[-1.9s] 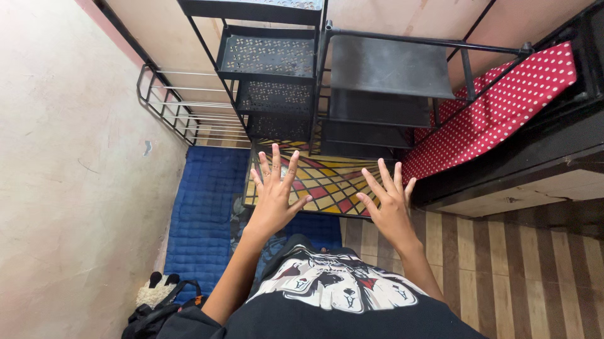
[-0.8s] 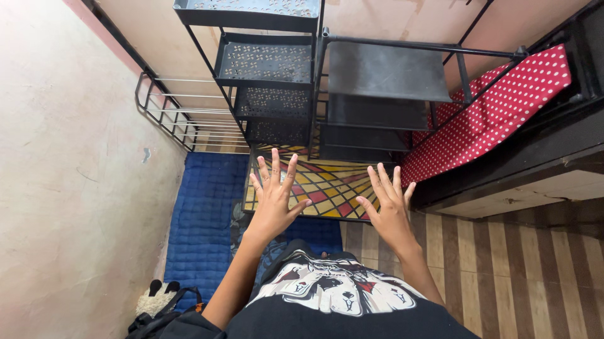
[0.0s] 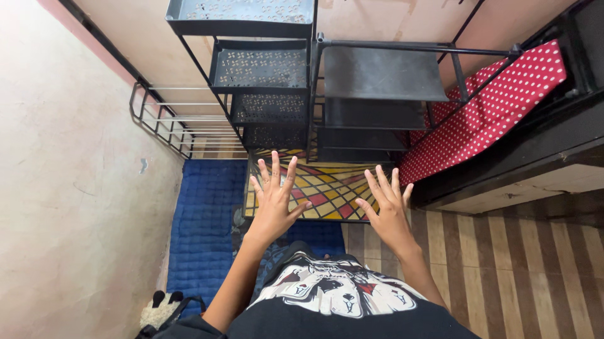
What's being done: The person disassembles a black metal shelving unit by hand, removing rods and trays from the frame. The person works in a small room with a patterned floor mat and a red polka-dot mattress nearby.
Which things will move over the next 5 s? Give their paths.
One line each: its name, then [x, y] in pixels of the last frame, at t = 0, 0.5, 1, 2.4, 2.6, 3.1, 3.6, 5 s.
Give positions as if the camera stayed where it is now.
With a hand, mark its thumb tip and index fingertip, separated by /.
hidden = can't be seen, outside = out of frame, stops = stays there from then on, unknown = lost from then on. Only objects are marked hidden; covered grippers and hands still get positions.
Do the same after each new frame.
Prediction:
long black rod with end connectors: [418, 48] [418, 48] [418, 48] [404, 61] [406, 78] [403, 101] [433, 107] [434, 101]
left hand: [311, 205]/[295, 158] [310, 164]/[304, 119] [330, 88]/[327, 45] [300, 73]/[312, 54] [298, 87]/[311, 69] [302, 105]/[316, 90] [323, 113]/[325, 99] [324, 112]/[332, 111]
right hand: [357, 202]/[367, 172] [362, 169]/[373, 140] [392, 106]/[410, 71] [485, 89]/[479, 78] [490, 107]/[482, 96] [491, 119]/[488, 109] [367, 116]/[369, 101] [324, 108]/[326, 88]

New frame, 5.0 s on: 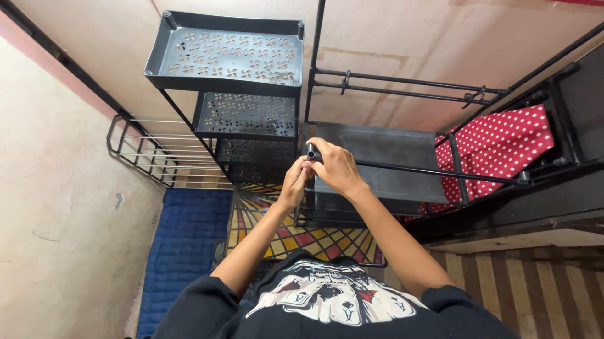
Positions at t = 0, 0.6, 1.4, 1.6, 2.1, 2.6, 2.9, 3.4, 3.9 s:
long black rod with end connectors: [417, 169] [426, 171] [407, 174] [405, 185] [395, 182] [374, 186] [354, 186] [331, 196] [382, 164]
left hand: [307, 165]/[316, 163] [306, 163]/[319, 169] [308, 166]/[305, 167] [301, 163]/[301, 163] [322, 178]/[295, 163] [457, 230]/[457, 215] [450, 228]/[456, 220] [450, 222]/[457, 218] [394, 201]/[389, 193]
right hand: [307, 163]/[310, 143] [315, 164]/[319, 138] [375, 175]/[372, 165] [367, 180]/[365, 171] [406, 193]/[411, 177] [475, 219]/[480, 205] [449, 222]/[456, 212] [456, 220]/[462, 210] [483, 203]/[483, 200]

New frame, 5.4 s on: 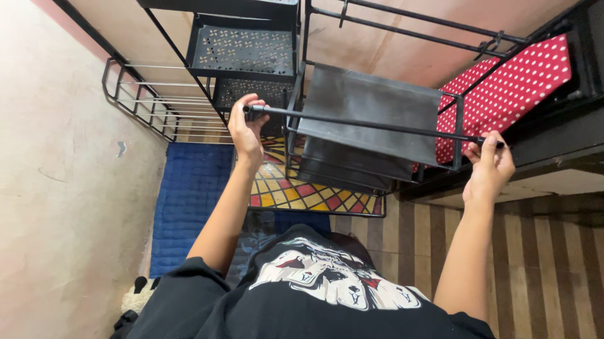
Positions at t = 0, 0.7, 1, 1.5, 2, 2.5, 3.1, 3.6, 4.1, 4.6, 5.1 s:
long black rod with end connectors: [373, 125] [367, 115] [319, 83] [209, 15] [196, 3] outside [187, 14] [296, 108] [335, 131] [337, 117] [337, 117]
short black tube: [286, 113] [286, 113] [286, 113] [286, 113] [286, 113] [286, 113] [286, 113] [286, 113] [286, 113] [237, 124] [237, 121]
left hand: [237, 104]/[253, 95] [240, 103]/[235, 86] [197, 85]/[173, 71] [87, 14]/outside [89, 3]/outside [213, 69]/[177, 36] [188, 40]/[175, 31] [196, 75]/[197, 58] [243, 100]/[250, 93] [257, 137]/[254, 120] [265, 144]/[266, 131]
right hand: [492, 137]/[491, 130] [490, 125]/[498, 116] [434, 93]/[465, 72] [340, 44]/[365, 18] [320, 45]/[356, 18] [292, 68]/[314, 32] [292, 38]/[277, 19] [383, 118]/[377, 109] [407, 147]/[403, 138] [253, 132]/[260, 107] [251, 102]/[257, 123]

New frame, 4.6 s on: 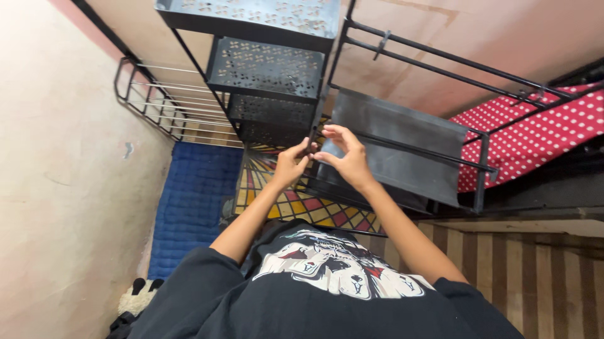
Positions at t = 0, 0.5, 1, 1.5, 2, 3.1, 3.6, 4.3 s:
short black tube: [312, 148] [316, 146] [314, 145] [324, 148] [321, 144] [382, 129] [398, 166] [391, 140]
left hand: [309, 155]/[308, 138] [315, 163]/[318, 150] [317, 164]/[322, 152] [315, 167]/[320, 156] [317, 167]/[320, 154] [317, 168]/[318, 152] [301, 157]/[298, 146] [423, 202]/[435, 183]
right hand: [317, 154]/[327, 129] [318, 123]/[318, 144] [313, 128]/[329, 144] [313, 131]/[322, 151] [313, 137]/[317, 143] [416, 123]/[399, 133] [409, 169]/[416, 169] [512, 192]/[528, 191]

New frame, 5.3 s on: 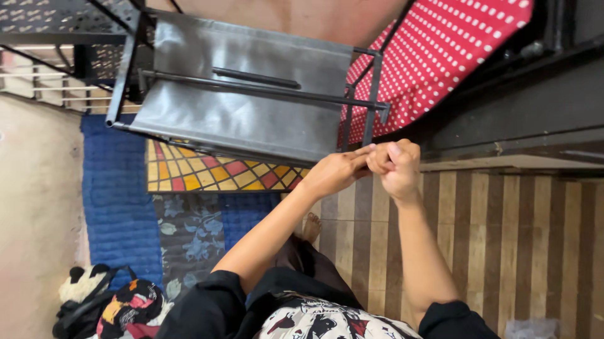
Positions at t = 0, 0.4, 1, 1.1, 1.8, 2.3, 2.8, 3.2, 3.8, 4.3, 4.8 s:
short black tube: [387, 160] [392, 164] [379, 111] [348, 114] [291, 116] [297, 92] stops
left hand: [369, 173]/[369, 158] [369, 174]/[371, 159] [338, 146]/[338, 128] [301, 130]/[300, 120] [180, 104]/[174, 91] outside outside outside outside outside outside
right hand: [394, 143]/[396, 167] [396, 161]/[381, 167] [408, 108]/[390, 97] [364, 109]/[360, 100] [286, 113]/[295, 110] outside outside outside outside outside outside

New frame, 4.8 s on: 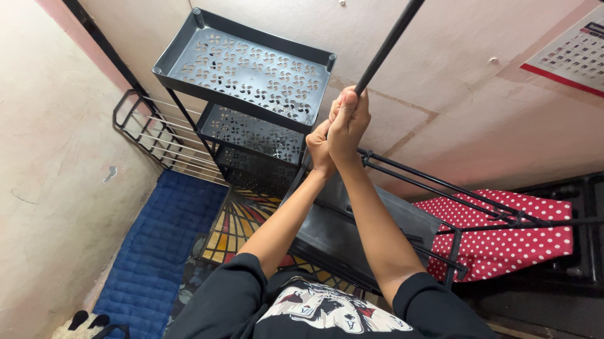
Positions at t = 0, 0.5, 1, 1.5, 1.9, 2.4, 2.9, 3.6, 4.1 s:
tall black upper rack frame: [388, 45] [362, 63] [469, 108] [443, 100] [421, 106] [419, 110] [422, 120] [415, 129] [421, 134]
black double crossbar with hooks: [439, 185] [439, 185] [439, 185] [439, 185] [439, 185] [439, 185] [437, 190] [449, 182] [456, 177]
left hand: [345, 125]/[342, 123] [334, 117]/[338, 112] [321, 121]/[324, 115] [316, 115]/[310, 105] [387, 159]/[381, 156] [518, 228]/[527, 203] [504, 220]/[519, 216] [524, 216]/[518, 210] [528, 215]/[540, 204]
right hand: [352, 93]/[341, 100] [338, 93]/[352, 71] [478, 209]/[505, 208] [529, 220]/[528, 217] [532, 212]/[528, 207] [531, 212]/[528, 205] [553, 204]/[541, 200] [589, 188]/[555, 201] [600, 184]/[569, 190]

